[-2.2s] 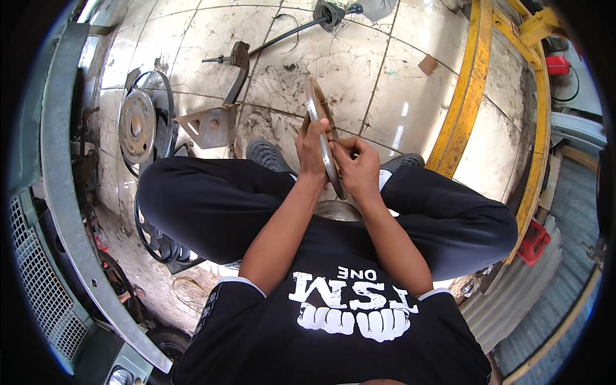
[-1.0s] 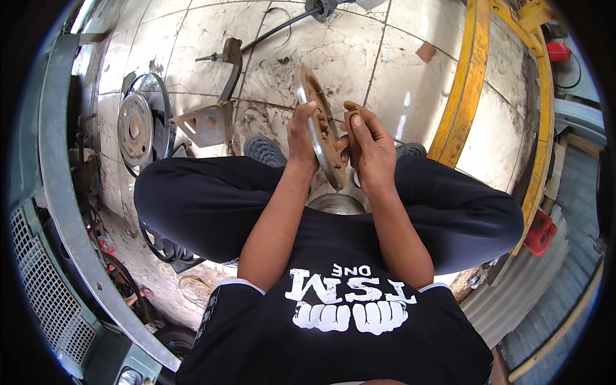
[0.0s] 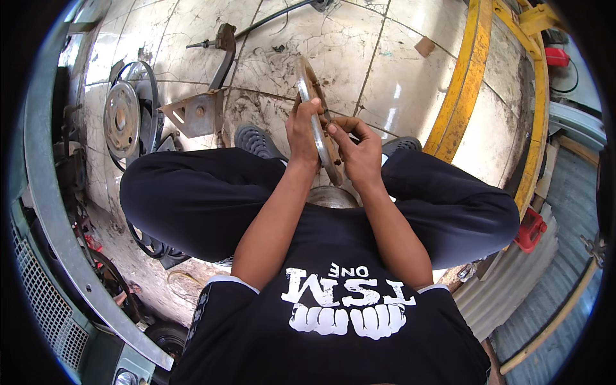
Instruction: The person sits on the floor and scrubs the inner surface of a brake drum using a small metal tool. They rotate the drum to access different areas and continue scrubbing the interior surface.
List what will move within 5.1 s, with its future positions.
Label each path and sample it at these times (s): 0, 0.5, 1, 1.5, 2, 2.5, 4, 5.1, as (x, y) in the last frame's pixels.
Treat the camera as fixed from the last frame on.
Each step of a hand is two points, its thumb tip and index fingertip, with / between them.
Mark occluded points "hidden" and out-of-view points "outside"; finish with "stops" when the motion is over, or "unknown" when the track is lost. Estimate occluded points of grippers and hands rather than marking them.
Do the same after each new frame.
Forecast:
small flat brown scrubbing tool: (332, 137) (330, 138) (328, 130) (332, 134) (329, 132) (325, 133) (333, 135) (358, 141)
left hand: (310, 101)/(317, 102) (311, 103)/(318, 100) (306, 101)/(315, 104) (306, 100)/(315, 101) (308, 101)/(313, 103) (298, 105)/(307, 105) (313, 109)/(324, 113) (305, 107)/(319, 110)
right hand: (328, 127)/(330, 125) (328, 134)/(331, 133) (330, 130)/(330, 125) (330, 131)/(331, 134) (326, 130)/(329, 133) (322, 134)/(325, 134) (327, 133)/(335, 136) (361, 115)/(356, 120)

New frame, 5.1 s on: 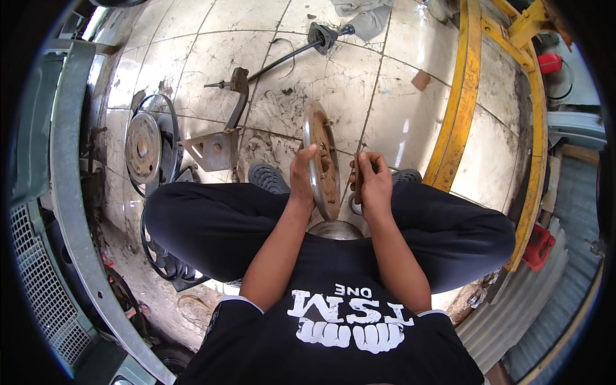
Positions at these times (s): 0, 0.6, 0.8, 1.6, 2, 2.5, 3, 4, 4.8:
round rusty metal brake plate: (321, 161) (330, 155) (333, 154) (325, 150) (326, 152) (336, 156) stops
small flat brown scrubbing tool: (358, 177) (356, 172) (380, 168) (335, 167) (337, 166) (348, 161) (346, 165) (344, 160) (342, 168)
left hand: (310, 148)/(323, 149) (319, 132)/(328, 130) (334, 136)/(327, 127) (306, 132)/(328, 136) (324, 138)/(325, 126) (334, 138)/(332, 130) (331, 148)/(335, 142) (327, 145)/(332, 147) (323, 145)/(331, 147)
right hand: (360, 153)/(356, 158) (361, 152)/(351, 148) (380, 151)/(369, 145) (331, 168)/(337, 164) (338, 165)/(341, 165) (341, 157)/(345, 163) (339, 164)/(345, 170) (340, 160)/(347, 164) (335, 167)/(341, 171)

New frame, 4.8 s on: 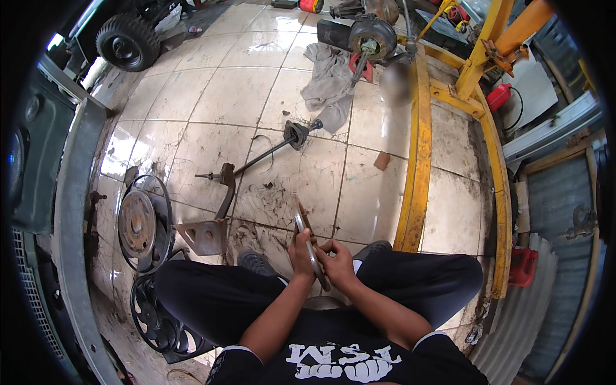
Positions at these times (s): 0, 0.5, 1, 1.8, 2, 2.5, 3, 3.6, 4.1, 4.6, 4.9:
small flat brown scrubbing tool: (320, 249) (313, 243) (310, 238) (319, 233) (314, 241) (320, 234) (311, 243) (317, 256) (313, 243) (317, 256) (349, 223)
left hand: (302, 231)/(309, 233) (294, 230)/(305, 231) (288, 229)/(301, 225) (284, 225)/(300, 225) (286, 223)/(304, 227) (287, 225)/(302, 227) (290, 224)/(304, 225) (289, 223)/(300, 225) (299, 223)/(309, 226) stops
right hand: (314, 249)/(319, 252) (310, 245)/(316, 247) (302, 240)/(308, 242) (320, 234)/(318, 231) (317, 237)/(313, 235) (323, 234)/(323, 233) (306, 244)/(311, 242) (310, 255)/(315, 254) (310, 247)/(312, 243) (315, 251)/(319, 251) (341, 223)/(344, 220)

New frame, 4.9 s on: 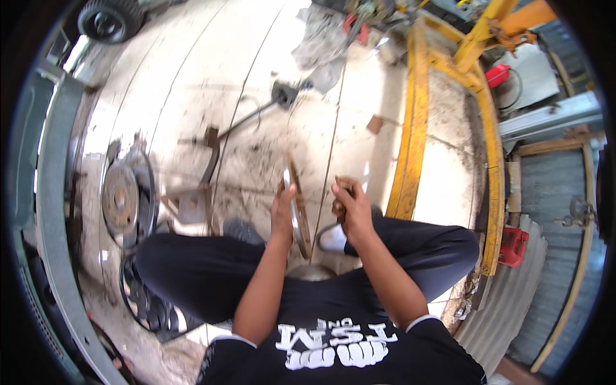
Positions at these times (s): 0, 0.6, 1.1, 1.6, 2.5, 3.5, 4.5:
small flat brown scrubbing tool: (343, 186) (324, 217) (320, 214) (317, 211) (312, 218) (317, 213) (300, 213)
left hand: (292, 184)/(297, 185) (291, 182)/(297, 184) (280, 198)/(292, 198) (303, 193)/(307, 194) (294, 200)/(302, 201) (299, 197)/(306, 199) (277, 188)/(292, 190)
right hand: (334, 185)/(337, 183) (331, 193)/(325, 195) (330, 199)/(323, 198) (316, 205)/(312, 206) (308, 218)/(308, 216) (310, 213)/(309, 213) (296, 214)/(295, 210)

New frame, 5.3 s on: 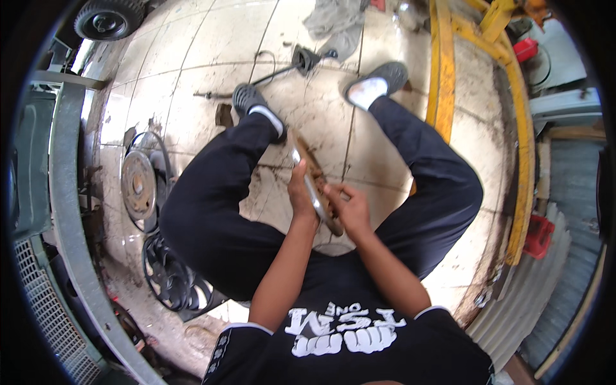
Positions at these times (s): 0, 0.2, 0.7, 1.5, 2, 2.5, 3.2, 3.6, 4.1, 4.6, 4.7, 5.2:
small flat brown scrubbing tool: (330, 193) (331, 197) (336, 194) (331, 194) (330, 191) (331, 197) (345, 182) (332, 163) (336, 172) (335, 198) (334, 202) (326, 197)
left hand: (299, 161)/(312, 162) (303, 161)/(313, 164) (319, 161)/(325, 164) (313, 159)/(319, 165) (310, 160)/(318, 166) (311, 161)/(321, 165) (306, 160)/(316, 164) (318, 159)/(322, 152) (319, 159)/(326, 154) (311, 169)/(320, 167) (305, 171)/(315, 171) (290, 167)/(304, 169)
right hand: (327, 189)/(326, 189) (329, 198)/(326, 187) (335, 196)/(331, 186) (332, 200)/(328, 187) (331, 197)/(327, 186) (331, 201)/(328, 191) (345, 187)/(343, 180) (330, 167)/(332, 162) (326, 178)/(330, 171) (333, 197)/(331, 189) (331, 202)/(330, 192) (322, 201)/(322, 190)

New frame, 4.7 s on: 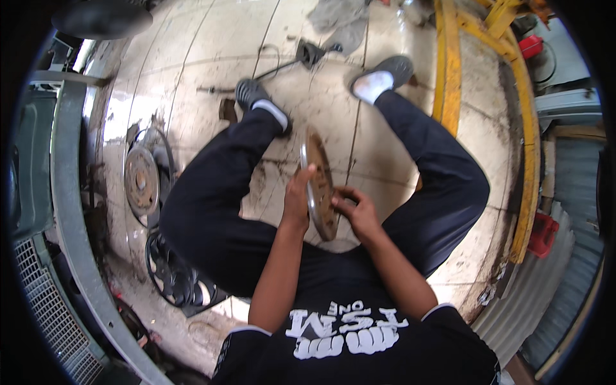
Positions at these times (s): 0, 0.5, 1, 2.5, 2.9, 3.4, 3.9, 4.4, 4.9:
round rusty metal brake plate: (319, 183) (310, 182) (313, 182) (314, 181) (312, 181) (310, 183) (309, 181) (314, 176) (323, 170)
small flat brown scrubbing tool: (338, 198) (330, 193) (329, 195) (326, 194) (319, 189) (322, 194) (318, 190) (324, 181) (331, 199)
left hand: (308, 167)/(318, 167) (292, 163)/(307, 165) (302, 162)/(314, 166) (304, 158)/(317, 166) (302, 157)/(315, 165) (298, 155)/(314, 163) (297, 153)/(313, 160) (307, 153)/(317, 155) (324, 140)/(323, 138)
right hand: (334, 198)/(333, 188) (325, 197)/(325, 186) (323, 202)/(322, 187) (317, 198)/(322, 196) (314, 193)/(317, 187) (315, 196)/(318, 192) (315, 194)/(319, 192) (317, 186)/(317, 180) (330, 189)/(330, 188)

